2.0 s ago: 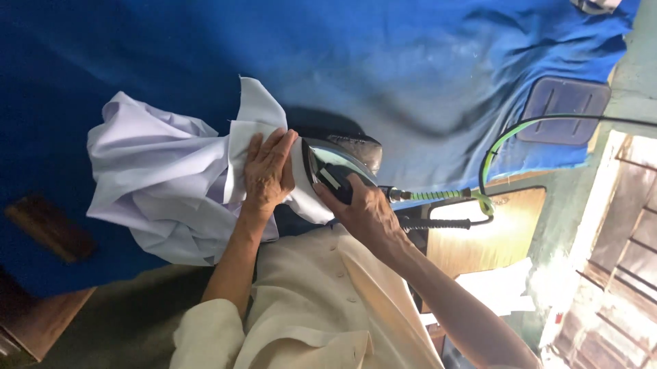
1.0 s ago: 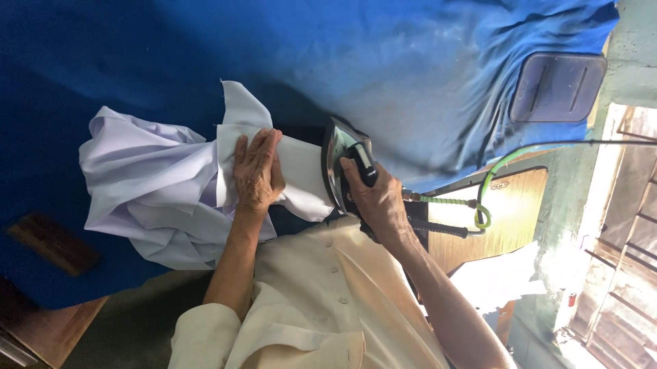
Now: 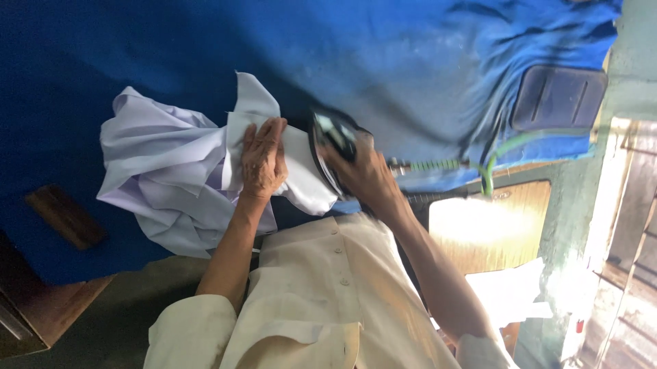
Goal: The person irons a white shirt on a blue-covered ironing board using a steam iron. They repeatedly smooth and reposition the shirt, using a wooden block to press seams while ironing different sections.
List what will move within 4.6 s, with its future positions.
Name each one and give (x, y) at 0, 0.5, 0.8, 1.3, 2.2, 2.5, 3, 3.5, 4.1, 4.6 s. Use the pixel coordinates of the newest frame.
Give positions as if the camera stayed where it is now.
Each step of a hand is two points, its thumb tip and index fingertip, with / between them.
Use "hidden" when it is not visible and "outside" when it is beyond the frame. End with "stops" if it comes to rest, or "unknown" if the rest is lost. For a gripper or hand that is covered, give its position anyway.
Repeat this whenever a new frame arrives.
steam iron: (339, 154) (328, 153) (350, 160) (371, 166) (350, 158) (403, 171) (455, 154) (456, 137) (415, 158) (327, 177)
white shirt: (200, 169) (202, 170) (203, 170) (204, 171) (205, 167) (205, 167) (205, 167) (205, 167) (212, 155) (212, 147)
wooden block: (65, 217) (65, 217) (65, 217) (65, 217) (51, 211) (199, 154) (355, 165) (330, 45) stops
left hand: (281, 141)/(282, 120) (281, 141)/(282, 119) (282, 141)/(283, 120) (282, 142)/(284, 120) (62, 198)/(17, 217) (207, 162)/(194, 137) (348, 174)/(375, 162) (354, 138)/(366, 113) (271, 153)/(262, 141) (245, 145)/(245, 153)
right hand: (320, 149)/(343, 160) (300, 141)/(328, 151) (339, 133)/(356, 154) (372, 142)/(380, 170) (335, 143)/(369, 161) (419, 157)/(411, 159) (469, 134)/(464, 164) (472, 108)/(466, 141) (414, 160)/(430, 147) (317, 207)/(347, 189)

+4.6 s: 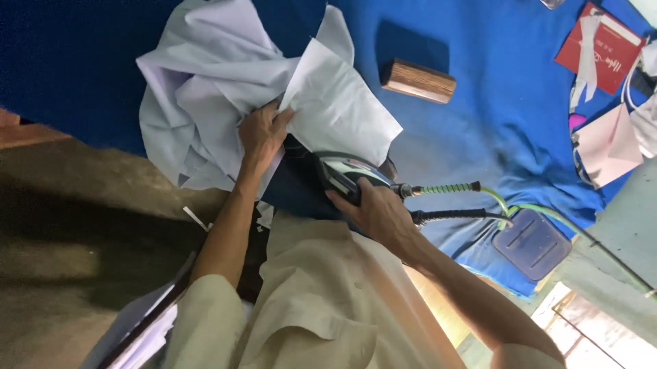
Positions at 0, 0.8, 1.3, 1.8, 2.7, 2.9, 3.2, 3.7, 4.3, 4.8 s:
steam iron: (354, 179) (351, 181) (372, 198) (371, 200) (360, 171) (350, 164) (345, 164) (376, 188) (414, 226) (324, 158)
left hand: (291, 109)/(284, 116) (295, 106)/(283, 116) (294, 155)/(290, 146) (264, 236)/(261, 234) (298, 119)/(290, 128) (300, 114)/(291, 125) (299, 114)/(290, 126) (299, 110)/(288, 125) (297, 117)/(288, 129) (296, 114)/(285, 129)
right hand: (330, 198)/(361, 201) (322, 198)/(353, 205) (353, 213)/(377, 219) (354, 213)/(375, 219) (326, 196)/(347, 184) (319, 190)/(343, 184) (318, 194)/(343, 190) (352, 216)/(370, 212) (392, 248)/(411, 235) (300, 185)/(330, 186)

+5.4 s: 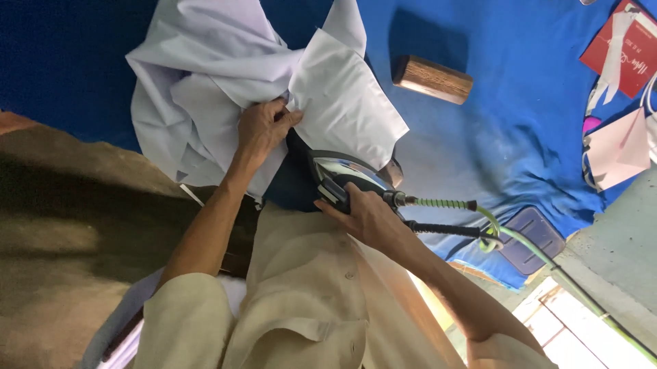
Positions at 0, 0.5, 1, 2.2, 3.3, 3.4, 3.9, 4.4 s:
steam iron: (349, 182) (368, 199) (418, 222) (529, 256) stops
white shirt: (241, 87) (247, 92) (250, 89) (235, 93) (249, 85) (254, 89) (274, 97) (282, 113)
wooden block: (433, 79) (433, 79) (433, 79) (426, 99) (328, 148) (330, 158) (470, 145) (486, 150)
left hand: (303, 111)/(290, 124) (301, 109)/(287, 122) (302, 113)/(279, 129) (299, 118)/(289, 122) (300, 107)/(285, 121) (299, 108)/(285, 121) (292, 106)/(286, 129) (290, 152)/(276, 157)
right hand: (322, 207)/(346, 205) (351, 227)/(369, 222) (422, 245)/(432, 224) (403, 113)/(416, 81) (313, 164)/(303, 149) (312, 167)/(305, 152) (436, 149)/(465, 149) (384, 173)/(387, 180)

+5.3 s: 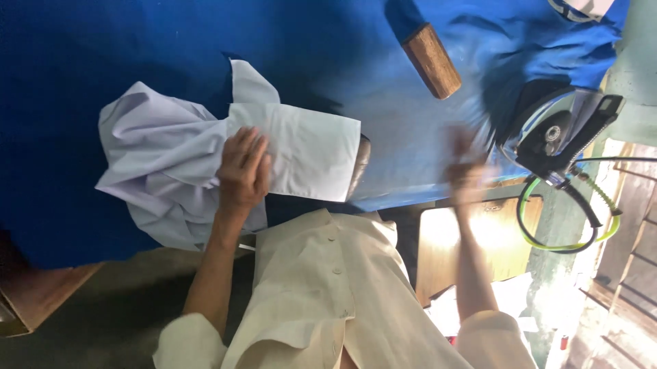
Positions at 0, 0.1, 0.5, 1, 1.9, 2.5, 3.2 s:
steam iron: (560, 133) (560, 133) (555, 140) (414, 188) (304, 158) (303, 150) (304, 193)
white shirt: (207, 159) (210, 159) (210, 162) (203, 163) (189, 155) (192, 154) (199, 160)
left hand: (266, 159)/(266, 139) (257, 168)/(254, 150) (244, 205)/(236, 191) (267, 155)/(267, 136) (257, 147)/(262, 123) (258, 145)/(263, 122) (253, 142)/(260, 120)
right hand: (534, 134)/(522, 130) (567, 128)/(585, 136) (601, 101)/(574, 125) (449, 171)/(434, 178) (295, 121)/(316, 121) (293, 116)/(310, 144) (278, 208)/(296, 205)

